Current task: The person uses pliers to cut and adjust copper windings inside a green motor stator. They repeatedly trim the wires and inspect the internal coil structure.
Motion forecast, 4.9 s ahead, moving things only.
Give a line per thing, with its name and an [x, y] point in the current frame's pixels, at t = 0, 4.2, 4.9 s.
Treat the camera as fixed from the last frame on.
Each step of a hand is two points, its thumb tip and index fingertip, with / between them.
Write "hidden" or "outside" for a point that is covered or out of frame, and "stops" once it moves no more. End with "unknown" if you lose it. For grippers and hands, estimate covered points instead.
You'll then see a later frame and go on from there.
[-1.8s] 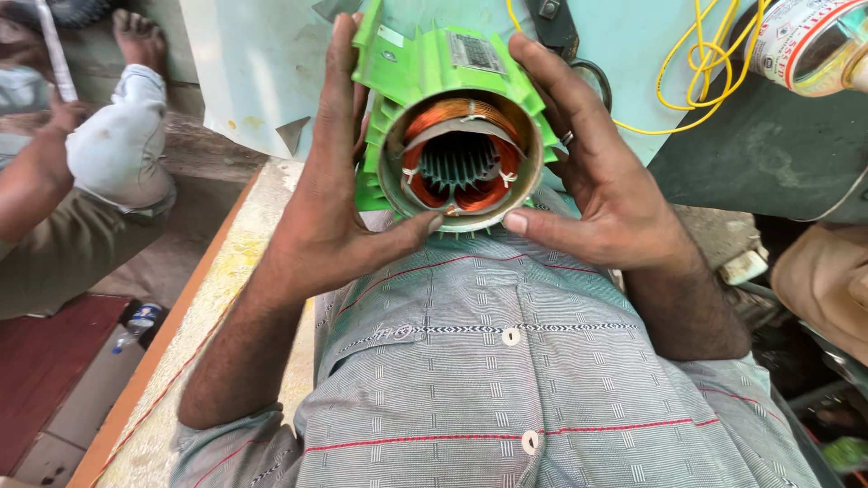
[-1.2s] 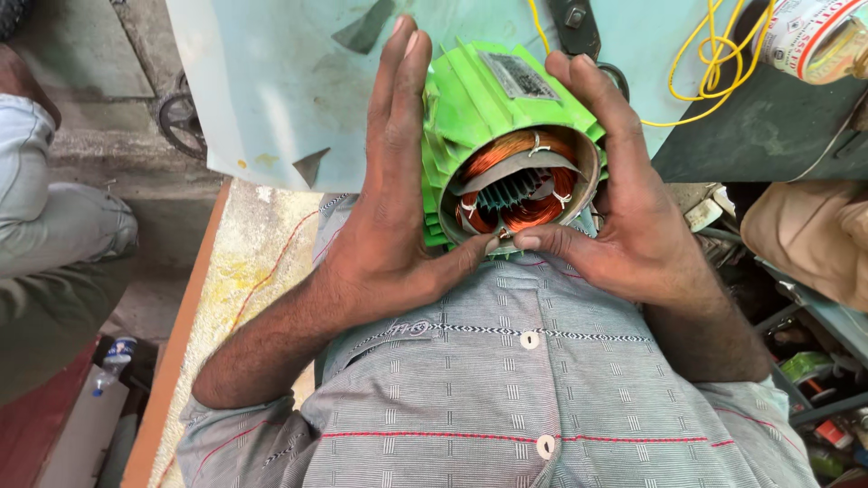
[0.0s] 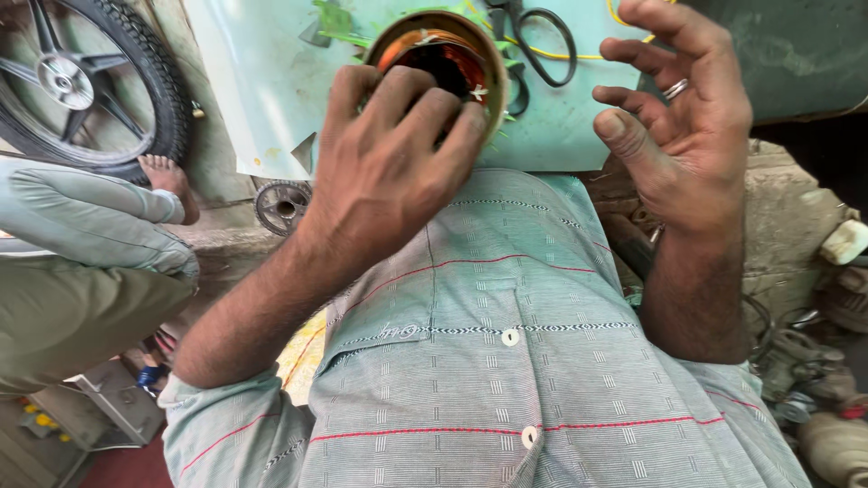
green motor stator with copper windings: [427, 75] [388, 103] [400, 140]
large black-handled scissors: [515, 30] [606, 8] [660, 27]
left hand: [453, 133]/[465, 111] [370, 146]/[355, 122] [389, 173]/[372, 154]
right hand: [597, 121]/[651, 22] [573, 136]/[670, 111] [587, 173]/[666, 145]

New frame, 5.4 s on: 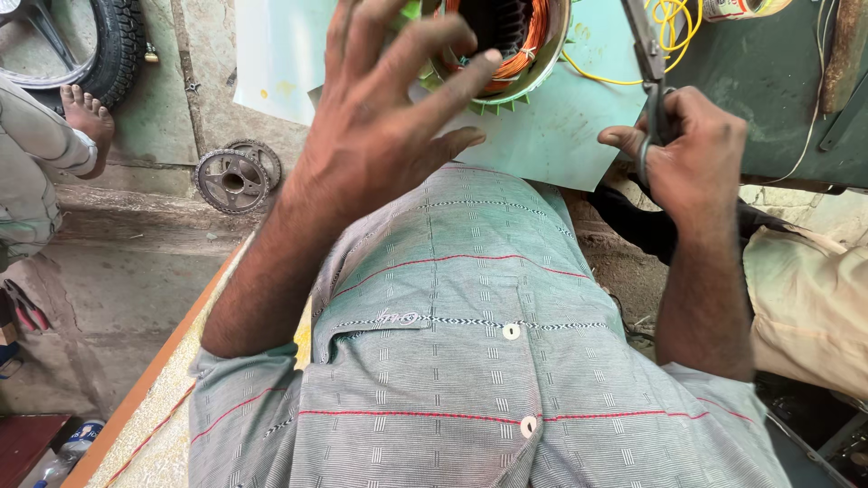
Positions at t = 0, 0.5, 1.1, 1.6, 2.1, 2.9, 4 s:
green motor stator with copper windings: [491, 41] [502, 43] [524, 34] [517, 28] [503, 21] hidden [426, 75]
large black-handled scissors: [652, 65] [664, 67] [684, 75] [673, 81] [614, 7] [624, 36] outside
left hand: [472, 142]/[488, 67] [412, 43]/[428, 26] [437, 56]/[423, 28] [459, 16]/[463, 10] [458, 163]/[396, 58] unknown
right hand: [603, 140]/[651, 136] [598, 148]/[655, 133] [614, 152]/[670, 143] [606, 153]/[661, 142] [583, 48]/outside [609, 127]/[712, 68] [611, 117]/[701, 58]

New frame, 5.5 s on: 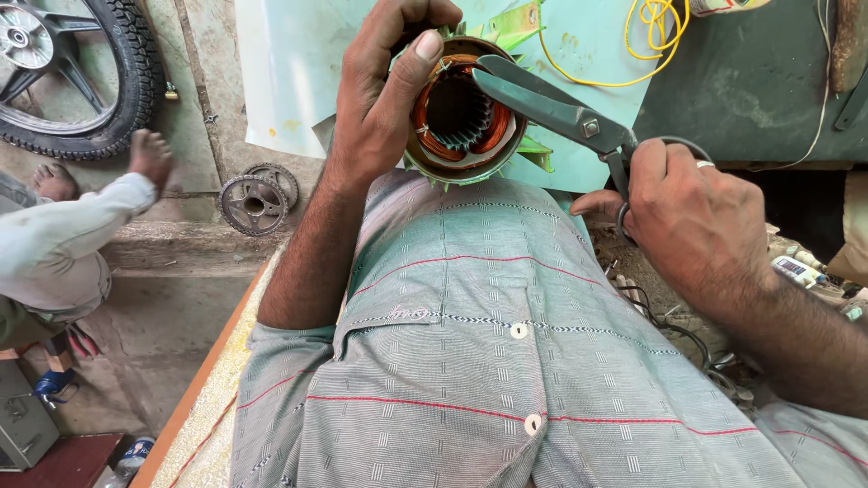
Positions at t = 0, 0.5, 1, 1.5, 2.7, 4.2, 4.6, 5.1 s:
green motor stator with copper windings: [464, 108] [466, 107] [466, 112] [460, 111] [454, 114] [459, 115] [452, 139] [464, 125]
large black-handled scissors: [591, 130] [596, 122] [597, 112] [602, 87] [600, 78] [617, 73] [553, 126] outside
left hand: [426, 45]/[448, 24] [423, 42]/[445, 25] [415, 45]/[444, 30] [403, 43]/[439, 21] [392, 49]/[433, 28] [441, 71]/[441, 39] [429, 48]/[456, 28] [421, 191]/[412, 119]
right hand: [579, 209]/[662, 189] [600, 183]/[667, 180] [606, 176]/[669, 155] [628, 154]/[698, 122] [632, 148]/[688, 104] [597, 141]/[649, 113] [523, 215]/[553, 179] [571, 46]/[591, 27]

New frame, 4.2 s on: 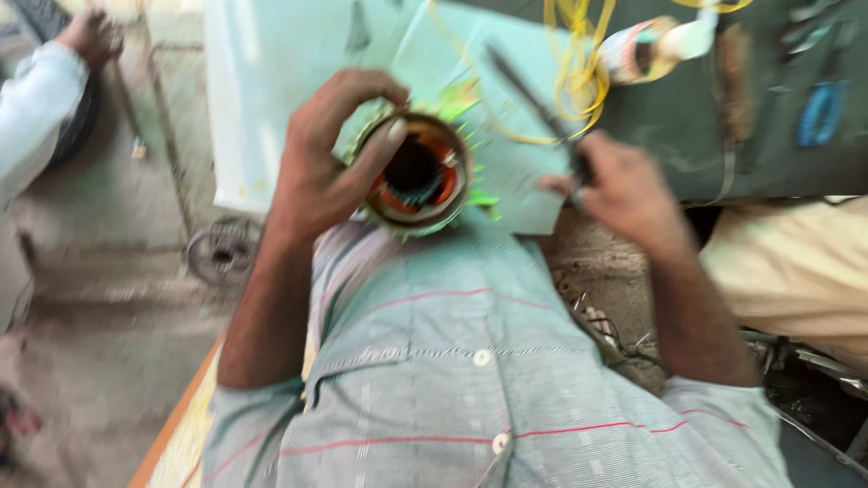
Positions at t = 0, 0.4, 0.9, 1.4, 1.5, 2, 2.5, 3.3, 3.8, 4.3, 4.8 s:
green motor stator with copper windings: [416, 165] [410, 186] [423, 174] [451, 142] [450, 141] [424, 143] [412, 143] [406, 140] [404, 149] [410, 140] [415, 134]
large black-handled scissors: [553, 125] [499, 168] [532, 65] [565, 93] [548, 100] [499, 226] [497, 226] [494, 213] [548, 124] [531, 106] [531, 106]
left hand: [397, 130]/[396, 103] [385, 113]/[408, 94] [385, 233]/[374, 170] [369, 221]/[349, 178] [381, 208]/[368, 163] [373, 207]/[365, 167] [366, 203]/[354, 166] [352, 199]/[339, 161] [375, 209]/[382, 172] [370, 203]/[381, 183] [375, 193]/[379, 185]
right hand: [543, 182]/[584, 158] [482, 251]/[507, 217] [512, 104]/[526, 89] [504, 155]/[571, 108] [511, 194]/[587, 148] [469, 270]/[537, 281] [459, 275]/[526, 284] [477, 270]/[541, 268] [545, 176]/[564, 157] [413, 220]/[404, 178] [417, 219]/[403, 190]

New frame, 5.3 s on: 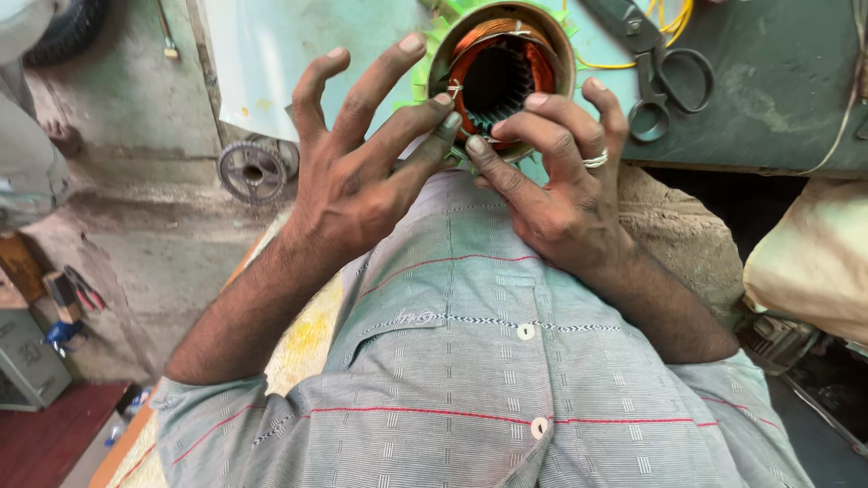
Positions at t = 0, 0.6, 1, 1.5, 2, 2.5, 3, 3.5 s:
green motor stator with copper windings: [499, 79] [498, 70] [492, 72] [478, 66] [479, 67] [482, 63] [485, 65] [501, 71]
left hand: [437, 148]/[445, 135] [466, 164]/[488, 137] [467, 165]/[492, 137] [458, 174]/[480, 153] [465, 179]/[479, 152] [466, 169]/[478, 141] [479, 176]/[486, 148] [508, 150]/[507, 144]
right hand: [478, 183]/[470, 148] [517, 166]/[525, 128] [509, 176]/[529, 127] [501, 173]/[523, 140] [505, 179]/[521, 155] [504, 173]/[526, 143] [556, 145]/[582, 124] [606, 130]/[632, 117]

